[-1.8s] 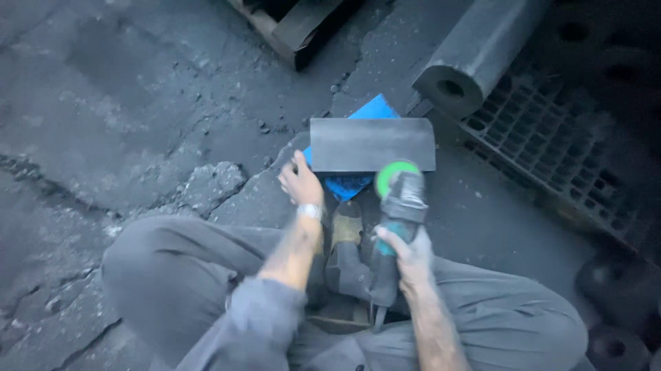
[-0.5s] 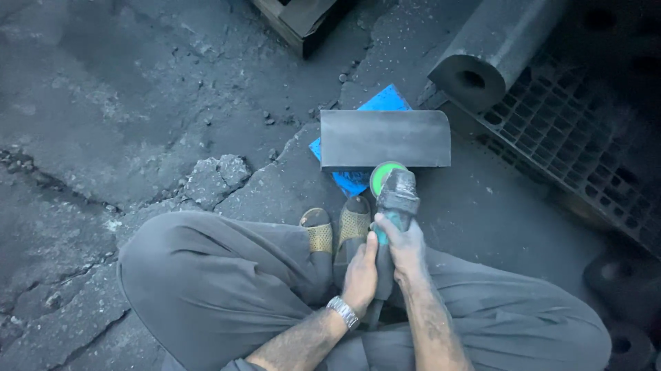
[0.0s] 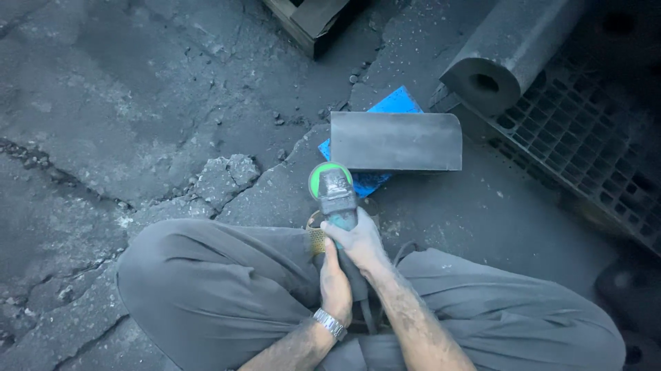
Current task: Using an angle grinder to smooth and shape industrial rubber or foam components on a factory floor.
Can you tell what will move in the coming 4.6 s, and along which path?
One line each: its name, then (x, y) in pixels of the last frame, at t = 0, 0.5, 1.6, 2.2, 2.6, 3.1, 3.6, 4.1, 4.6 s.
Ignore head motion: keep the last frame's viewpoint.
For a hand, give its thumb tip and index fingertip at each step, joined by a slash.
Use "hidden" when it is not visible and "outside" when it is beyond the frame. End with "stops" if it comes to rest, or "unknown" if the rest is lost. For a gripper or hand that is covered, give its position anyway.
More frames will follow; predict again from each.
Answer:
angle grinder with green disc: (341, 216) (395, 219) (471, 222) (375, 215) (434, 218) (534, 252) (548, 268) (534, 272) (524, 255)
left hand: (325, 243)/(344, 237) (377, 241)/(384, 250) (451, 229)/(435, 243) (362, 242)/(373, 234) (416, 239)/(412, 244) (449, 211)/(437, 179) (385, 197)/(388, 161) (430, 204)/(436, 176) (354, 137)/(330, 155)
right hand: (324, 226)/(335, 214) (382, 221)/(388, 217) (465, 213)/(462, 215) (362, 225)/(373, 212) (422, 218)/(426, 216) (545, 238)/(534, 233) (561, 262)/(544, 252) (546, 262)/(530, 255) (534, 244)/(522, 240)

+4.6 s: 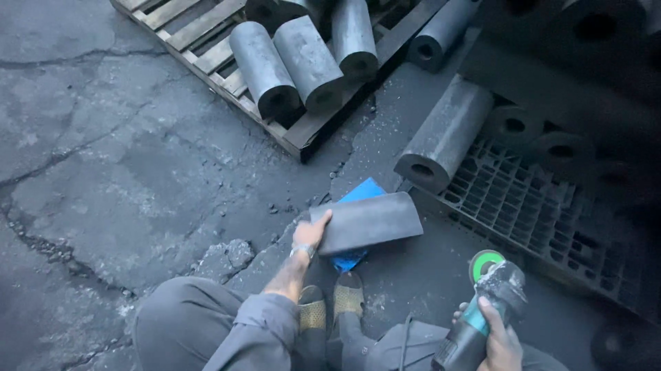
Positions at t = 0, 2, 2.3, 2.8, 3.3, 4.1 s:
angle grinder with green disc: (480, 314) (463, 289) (463, 281) (439, 303) (368, 240) (416, 273)
gray D-shaped rubber block: (367, 224) outside outside hidden hidden hidden
left hand: (330, 215)/(312, 231) (358, 150)/(351, 157) (400, 259)/(387, 264) (420, 350)/(413, 322) (364, 268)/(369, 258) (404, 325)/(407, 302)
right hand: (484, 301)/(478, 301) (455, 290)/(453, 279) (463, 277)/(456, 272) (477, 318)/(466, 302) outside outside

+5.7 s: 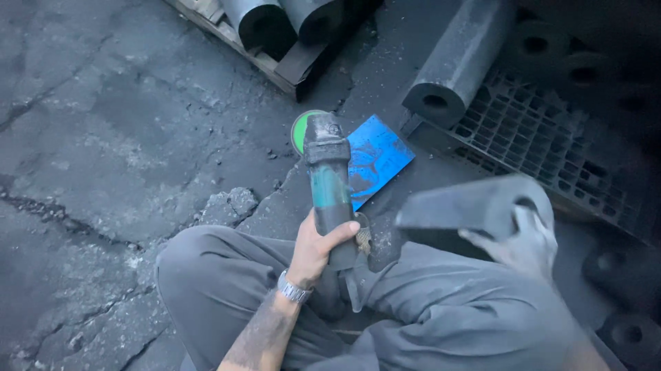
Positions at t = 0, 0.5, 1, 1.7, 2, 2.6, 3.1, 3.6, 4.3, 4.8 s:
angle grinder with green disc: (328, 185) (297, 183) (297, 178) (317, 183) (406, 208) (423, 216) (415, 207) (415, 206) (408, 204) (392, 199)
gray D-shaped rubber block: (475, 211) (379, 147) (370, 148) (372, 136) (365, 141) stops
left hand: (356, 225)/(347, 212) (323, 224)/(318, 209) (322, 222)/(322, 210) (340, 231)/(334, 210) (414, 266)/(404, 223) (410, 233)/(415, 234) (406, 228)/(415, 221) (401, 225)/(417, 220) (402, 225)/(417, 219) (387, 220)/(405, 215)
right hand: (466, 242)/(510, 215) (352, 181)/(374, 147) (346, 182)/(365, 147) (369, 174)/(385, 152) (421, 220)/(393, 211) (426, 210)/(415, 210) (413, 202)/(409, 204) (411, 204)/(408, 207) (407, 199)/(405, 200) (392, 194)/(393, 194)

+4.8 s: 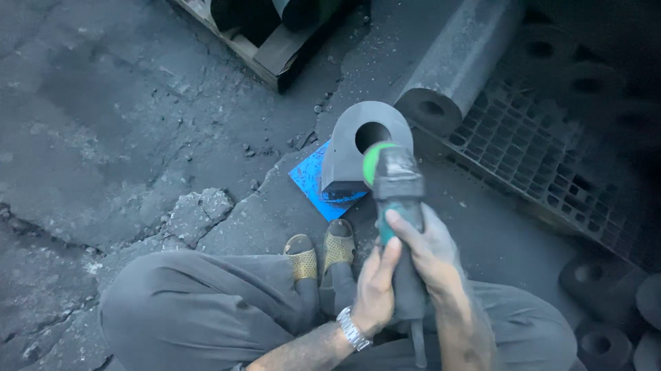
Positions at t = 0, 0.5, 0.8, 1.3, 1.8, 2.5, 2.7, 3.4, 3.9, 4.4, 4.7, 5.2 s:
angle grinder with green disc: (400, 218) (390, 211) (414, 208) (414, 223) (418, 225) (379, 228) (424, 237) (486, 269) (464, 266) (437, 247) (407, 241) (406, 249)
gray D-shaped rubber block: (365, 146) (365, 146) (365, 146) (365, 146) (365, 146) (365, 146) (365, 146) (374, 153) (383, 165) (372, 163) stops
left hand: (397, 244)/(412, 234) (389, 237)/(404, 226) (407, 232)/(417, 227) (407, 247)/(414, 241) (407, 249)/(416, 238) (380, 257)/(397, 243) (411, 259)/(416, 241) (422, 180)/(389, 150) (351, 211)/(381, 183) (428, 284)/(425, 275) (406, 281)/(414, 272) (403, 289)/(413, 275)
right hand: (401, 214)/(399, 211) (392, 207)/(389, 207) (412, 202)/(404, 204) (410, 216)/(402, 218) (412, 219)/(405, 220) (379, 227)/(379, 220) (420, 234)/(412, 232) (504, 266)/(479, 253) (471, 259)/(452, 248) (429, 243)/(425, 238) (403, 243)/(403, 238) (400, 253)/(403, 245)

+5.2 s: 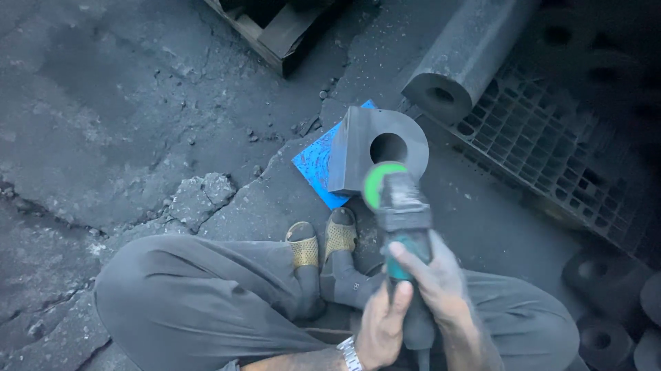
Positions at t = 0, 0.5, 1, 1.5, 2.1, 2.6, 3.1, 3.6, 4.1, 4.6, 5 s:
angle grinder with green disc: (406, 245) (398, 238) (398, 231) (390, 225) (433, 244) (447, 241) (477, 260) (448, 249) (399, 256) (389, 255) (391, 250)
gray D-shaped rubber block: (377, 151) (377, 151) (377, 151) (377, 151) (377, 151) (377, 151) (382, 162) (371, 166) (366, 162) stops
left hand: (402, 285)/(413, 272) (393, 279)/(409, 266) (394, 271)/(407, 263) (384, 267)/(402, 255) (419, 276)/(424, 271) (431, 273)/(434, 267) (414, 210)/(394, 172) (383, 201)/(368, 188) (408, 309)/(422, 305) (400, 309)/(413, 296) (402, 304)/(414, 294)
right hand: (400, 248)/(403, 241) (389, 243)/(392, 236) (391, 236)/(394, 231) (380, 230)/(385, 223) (421, 238)/(418, 235) (440, 236)/(431, 233) (487, 252)/(469, 244) (448, 242)/(436, 239) (396, 257)/(398, 247) (384, 256)/(389, 245) (385, 251)/(388, 243)

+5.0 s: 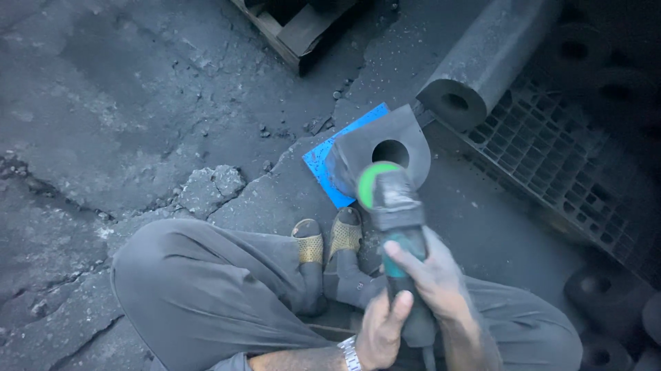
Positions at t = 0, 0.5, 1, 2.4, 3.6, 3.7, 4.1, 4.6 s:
angle grinder with green disc: (401, 244) (421, 239) (415, 252) (460, 251) (461, 244) (452, 244) (451, 255) (441, 253)
gray D-shaped rubber block: (379, 155) (379, 155) (379, 155) (395, 163) (387, 158) stops
left hand: (410, 297)/(420, 289) (430, 289)/(433, 289) (424, 303)/(432, 294) (408, 223)/(398, 195) (464, 305)/(457, 294) (461, 309)/(456, 293) (458, 312)/(449, 284) (441, 308)/(434, 277)
right hand: (396, 244)/(398, 237) (418, 236)/(418, 233) (412, 251)/(414, 240) (467, 245)/(451, 237) (449, 242)/(446, 236) (442, 243)/(439, 236) (440, 250)/(437, 243) (430, 248)/(426, 244)

